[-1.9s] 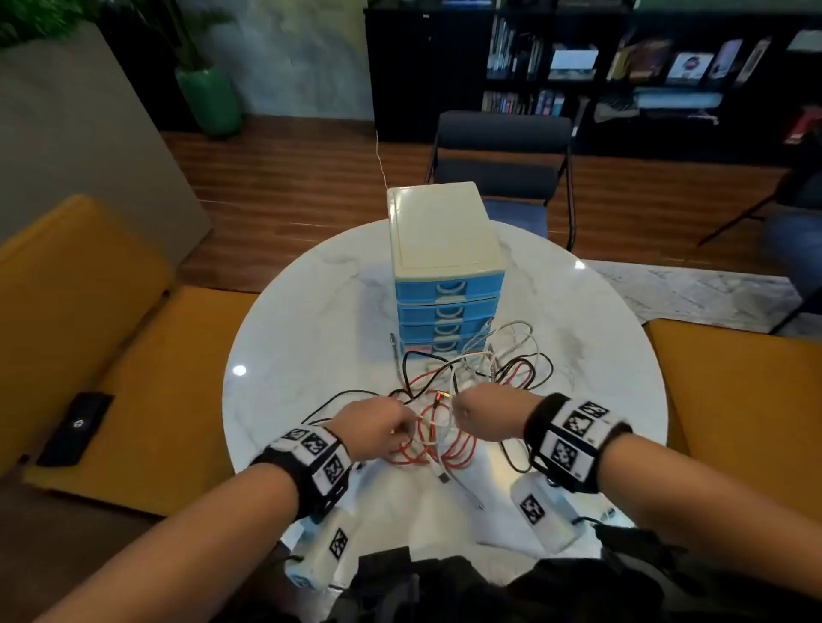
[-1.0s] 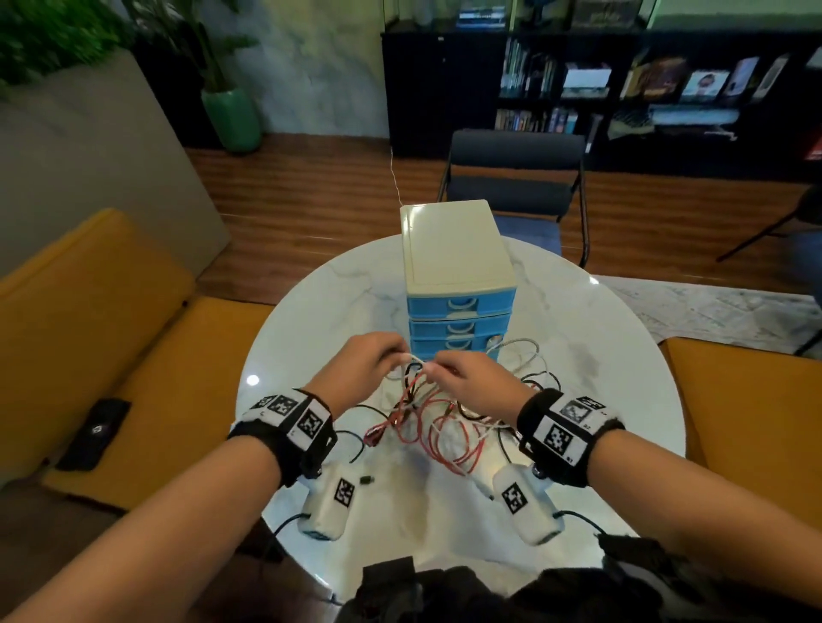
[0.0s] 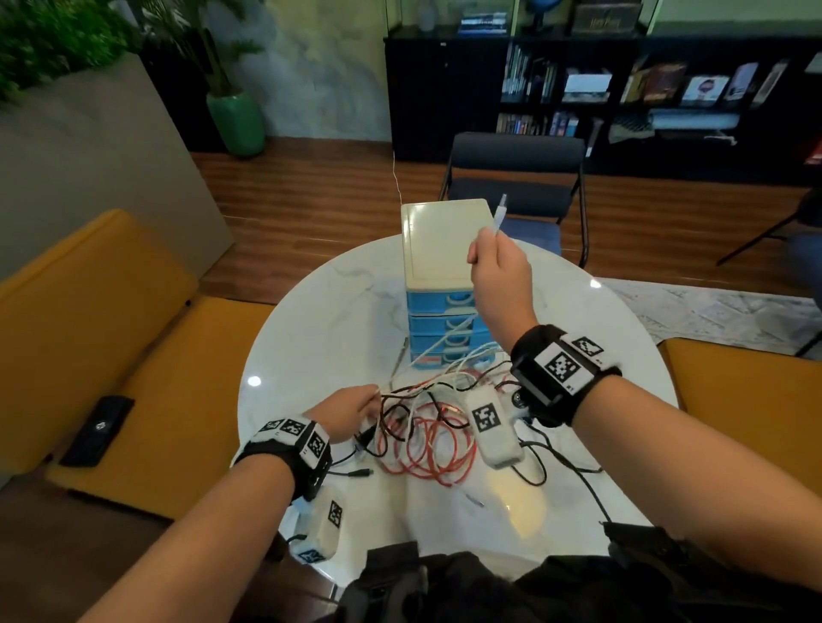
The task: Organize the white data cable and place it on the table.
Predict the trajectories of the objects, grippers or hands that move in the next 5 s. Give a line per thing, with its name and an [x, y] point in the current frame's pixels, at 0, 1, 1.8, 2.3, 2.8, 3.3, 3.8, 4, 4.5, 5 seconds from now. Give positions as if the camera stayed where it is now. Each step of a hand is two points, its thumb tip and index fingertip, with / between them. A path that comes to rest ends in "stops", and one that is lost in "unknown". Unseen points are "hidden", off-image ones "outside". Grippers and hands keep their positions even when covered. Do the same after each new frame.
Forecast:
white data cable: [473, 315] [491, 257] [442, 305] [526, 241] [466, 291] [581, 246] [504, 313] [470, 322] [438, 323] [487, 324]
left hand: [374, 402]/[375, 415] [379, 377]/[389, 396] [421, 360]/[426, 379] [400, 349]/[402, 370] [438, 342]/[440, 365] [390, 363]/[403, 372] [390, 409]/[370, 395] [377, 409]/[359, 397] [432, 335]/[428, 366] [384, 352]/[365, 373]
right hand: [488, 232]/[471, 261] [478, 239]/[497, 269] [423, 313]/[446, 340] [477, 248]/[492, 288] [432, 308]/[434, 322] [542, 270]/[548, 270] [503, 323]/[501, 343] [464, 331]/[458, 357] [431, 331]/[433, 356] [494, 303]/[495, 321]

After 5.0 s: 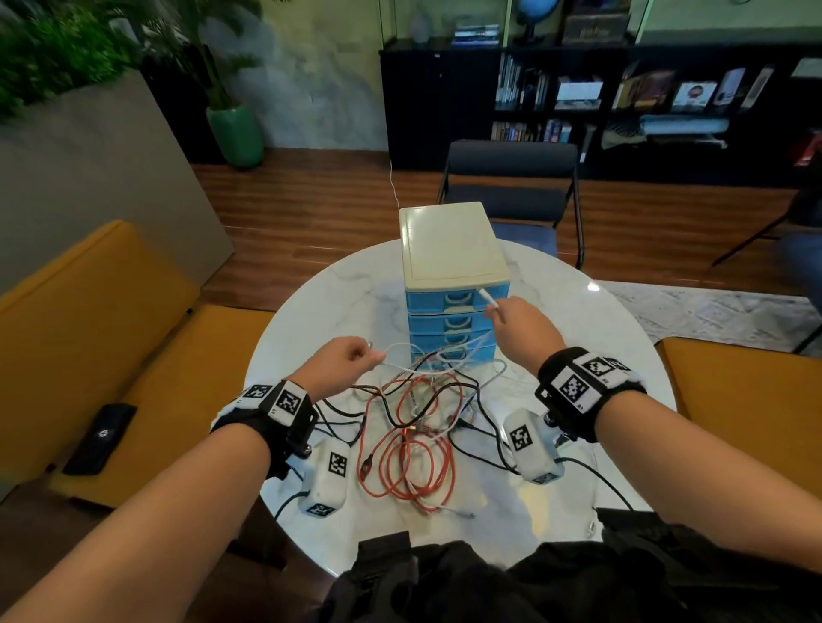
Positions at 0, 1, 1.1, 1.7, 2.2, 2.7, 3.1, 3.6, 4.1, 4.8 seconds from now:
white data cable: [485, 321] [495, 326] [502, 333] [456, 308] [506, 287] [458, 294] [526, 247] [464, 308] [546, 336] [494, 334]
beige braided cable: [369, 355] [369, 355] [369, 355] hidden hidden hidden hidden hidden [424, 396] [428, 316]
left hand: [385, 351]/[367, 371] [411, 392]/[397, 410] [392, 393]/[383, 405] [439, 334]/[447, 346] [395, 347]/[397, 362] [436, 328]/[439, 350] [396, 350]/[401, 368] [439, 343]/[440, 342] [411, 388]/[413, 392] [413, 315]/[413, 340]
right hand: [491, 301]/[493, 319] [500, 250]/[496, 280] [511, 258]/[509, 285] [427, 318]/[460, 334] [502, 249]/[517, 275] [460, 276]/[460, 299] [525, 236]/[520, 252] [471, 323]/[477, 329] [555, 309]/[565, 299] [444, 289]/[462, 313]

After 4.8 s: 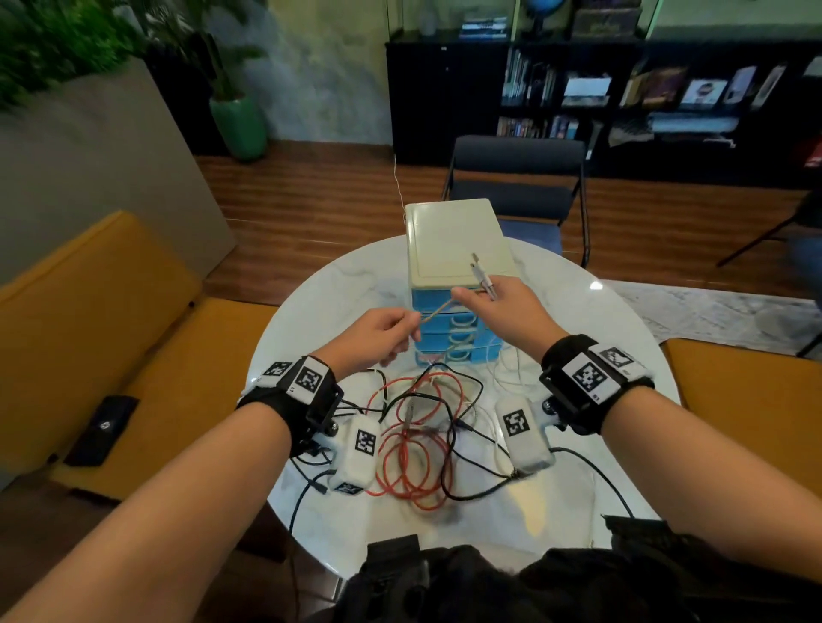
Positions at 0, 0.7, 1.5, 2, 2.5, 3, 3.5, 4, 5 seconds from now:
white data cable: [501, 334] [472, 343] [521, 372] [487, 371] [518, 356] [499, 373] [497, 368] [508, 349] [486, 374]
beige braided cable: [434, 315] [424, 296] [424, 345] [427, 305] [448, 317] [446, 313] [438, 318] [469, 296] [454, 287]
left hand: [420, 314]/[419, 338] [442, 306]/[431, 289] [369, 332]/[348, 356] [452, 332]/[456, 332] [397, 330]/[389, 356] [437, 327]/[434, 339] [415, 343]/[411, 358] [396, 359]/[396, 372] [441, 345]/[443, 347]
right hand: [451, 287]/[469, 311] [438, 283]/[426, 298] [493, 319]/[515, 330] [423, 302]/[434, 308] [502, 282]/[511, 292] [451, 290]/[453, 307] [455, 290]/[470, 310] [511, 248]/[515, 279] [439, 306]/[455, 332]

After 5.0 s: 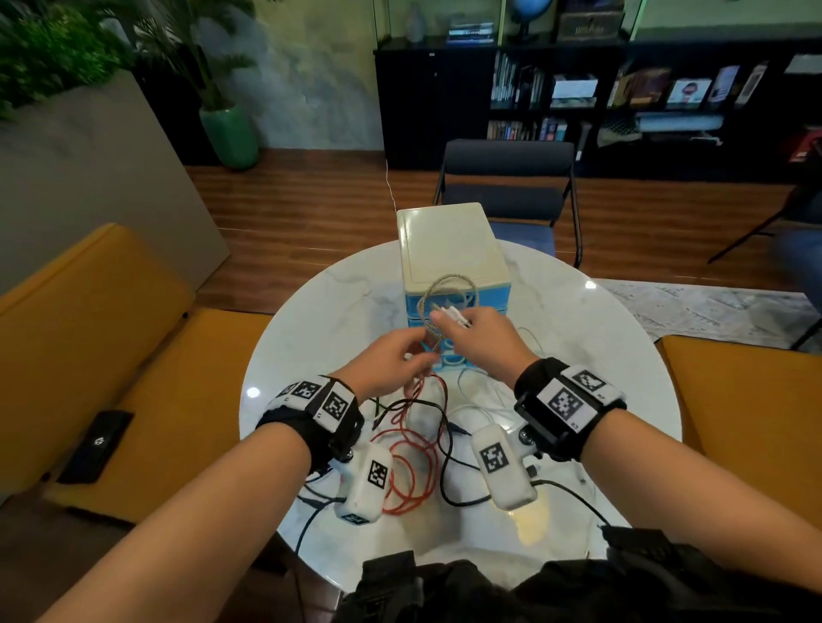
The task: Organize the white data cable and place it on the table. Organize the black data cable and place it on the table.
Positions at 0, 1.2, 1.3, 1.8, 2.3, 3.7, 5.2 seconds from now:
white data cable: [482, 379] [522, 375] [524, 376] [494, 371] [509, 366] [525, 358] [518, 369]
beige braided cable: [447, 293] [528, 362] [544, 344] [558, 342] [563, 343] [547, 344] [568, 342]
thick black cable: [446, 456] [446, 456] [445, 461] [448, 383] [461, 394] [470, 360] [430, 376]
left hand: [436, 352]/[438, 353] [404, 379]/[403, 384] [423, 394]/[415, 402] [441, 395]/[435, 408] [404, 447]/[401, 452] [463, 372]/[456, 393] [414, 349]/[427, 355]
right hand: [433, 312]/[449, 338] [516, 294]/[515, 317] [489, 306]/[495, 332] [468, 333]/[444, 353] [499, 319]/[485, 328] [518, 308]/[492, 316] [422, 348]/[438, 367]

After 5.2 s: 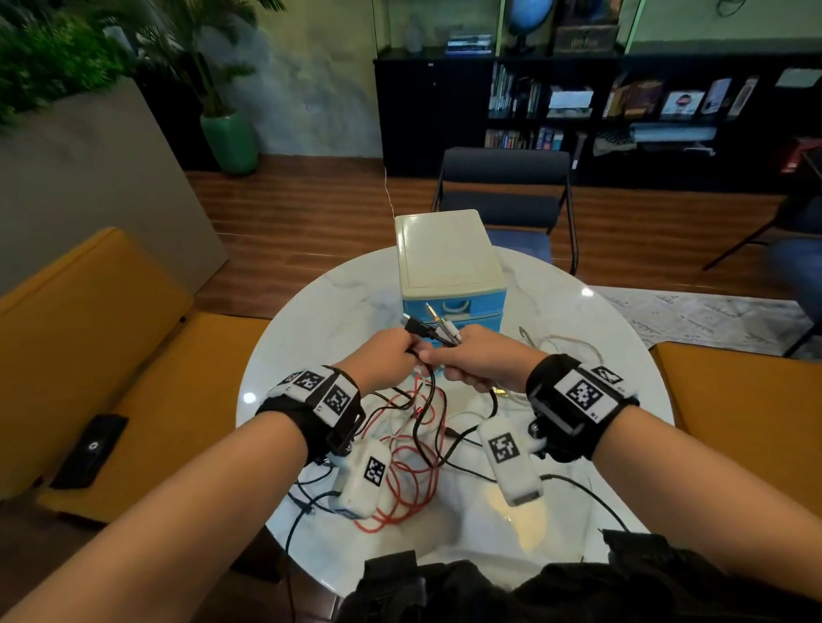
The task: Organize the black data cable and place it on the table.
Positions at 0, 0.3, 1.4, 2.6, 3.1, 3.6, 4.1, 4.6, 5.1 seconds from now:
white data cable: [514, 372] [523, 377] [521, 362] [528, 361] [546, 372] [547, 370] [475, 353] [481, 355] [521, 349]
beige braided cable: [563, 347] [569, 348] [566, 346] [547, 348] [577, 345] [577, 346] [561, 348] [566, 350] [530, 343]
thick black cable: [426, 379] [434, 376] [444, 361] [537, 348] [504, 372] [514, 386] [460, 379] [466, 374] [508, 349]
thin black cable: [456, 450] [456, 450] [456, 450] [456, 450] [460, 428] [486, 371] [442, 385] [447, 389] [452, 364]
left hand: [411, 353]/[424, 359] [426, 353]/[419, 371] [442, 352]/[442, 365] [377, 401]/[373, 396] [449, 448]/[460, 449] [448, 383]/[447, 390] [432, 423]/[428, 421] [417, 457]/[413, 450] [359, 425]/[358, 431]
right hand: [419, 352]/[434, 371] [420, 317]/[439, 341] [438, 313]/[451, 330] [525, 318]/[547, 322] [504, 314]/[507, 330] [500, 336]/[499, 353] [458, 318]/[438, 324] [476, 304]/[453, 307] [505, 251]/[500, 270]

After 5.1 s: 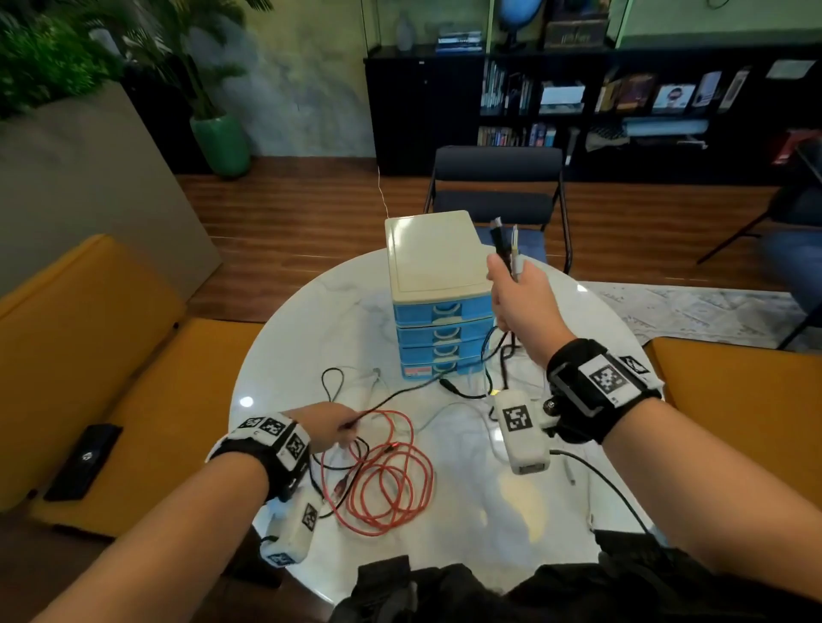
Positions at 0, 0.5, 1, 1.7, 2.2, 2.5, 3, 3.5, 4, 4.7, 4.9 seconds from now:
white data cable: [511, 353] [521, 350] [516, 354] [520, 354] [516, 348] [514, 355] [523, 352] [518, 359] [522, 361] [547, 361] [542, 361]
beige braided cable: [520, 347] [559, 353] [529, 348] [561, 354] [529, 342] [527, 349] [566, 352] [534, 353] [565, 355] [540, 374] [538, 374]
thick black cable: [498, 353] [489, 364] [510, 354] [470, 387] [512, 361] [510, 361] [485, 390] [512, 359] [491, 387] [514, 354] [525, 354]
thin black cable: [430, 382] [411, 390] [431, 316] [417, 388] [451, 328] [461, 355] [432, 326] [459, 327] [439, 292] [532, 328] [536, 328]
left hand: [352, 432]/[351, 438] [401, 344]/[414, 352] [359, 383]/[358, 400] [436, 358]/[428, 371] [372, 406]/[369, 424] [362, 385]/[362, 397] [443, 369]/[442, 383] [366, 408]/[350, 428] [436, 341]/[437, 364] [387, 405]/[386, 409] [363, 452]/[364, 455]
right hand: [494, 255]/[489, 274] [398, 349]/[413, 356] [524, 264]/[520, 280] [425, 324]/[433, 342] [537, 260]/[538, 271] [518, 264]/[512, 281] [441, 326]/[450, 339] [554, 259]/[547, 271] [439, 329]/[449, 352] [545, 273]/[547, 291] [554, 274]/[557, 282]

